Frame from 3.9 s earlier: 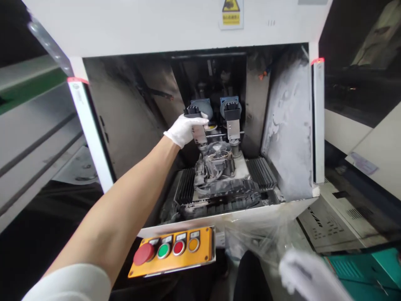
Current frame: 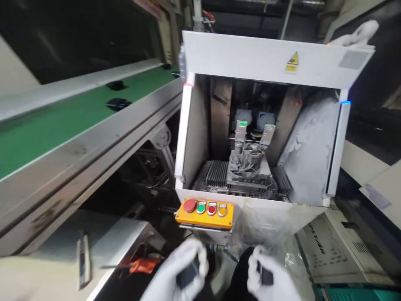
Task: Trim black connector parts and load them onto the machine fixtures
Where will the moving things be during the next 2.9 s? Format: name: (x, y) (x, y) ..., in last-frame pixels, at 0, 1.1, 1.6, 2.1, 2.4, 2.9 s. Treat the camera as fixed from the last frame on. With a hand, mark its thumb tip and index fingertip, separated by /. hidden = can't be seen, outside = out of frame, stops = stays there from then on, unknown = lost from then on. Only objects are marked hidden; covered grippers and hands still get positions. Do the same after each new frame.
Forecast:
black connector part: (266, 274) (267, 120) stops
right hand: (259, 253)/(259, 254) (260, 116)/(267, 119) (274, 104)/(262, 119) unknown

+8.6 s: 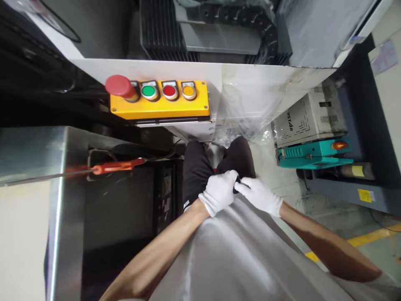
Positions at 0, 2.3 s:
small rounded black piece: (236, 183) (173, 201)
left hand: (234, 188)/(235, 184) (167, 198)/(178, 193)
right hand: (234, 186)/(239, 195) outside

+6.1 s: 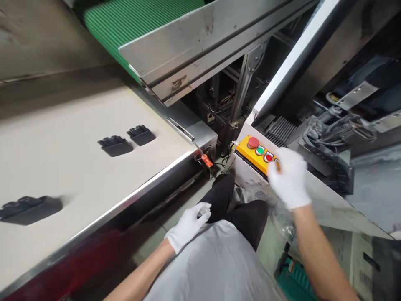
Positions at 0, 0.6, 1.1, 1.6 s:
black connector part: outside outside outside (176, 220)
orange-handled trimming tool: (205, 159) (205, 159) (205, 159) (241, 155)
left hand: (209, 212)/(210, 208) outside outside (183, 218)/(189, 216)
right hand: (268, 160)/(268, 149) (232, 196)/(233, 188) (212, 181)/(219, 171) (224, 160)/(229, 163)

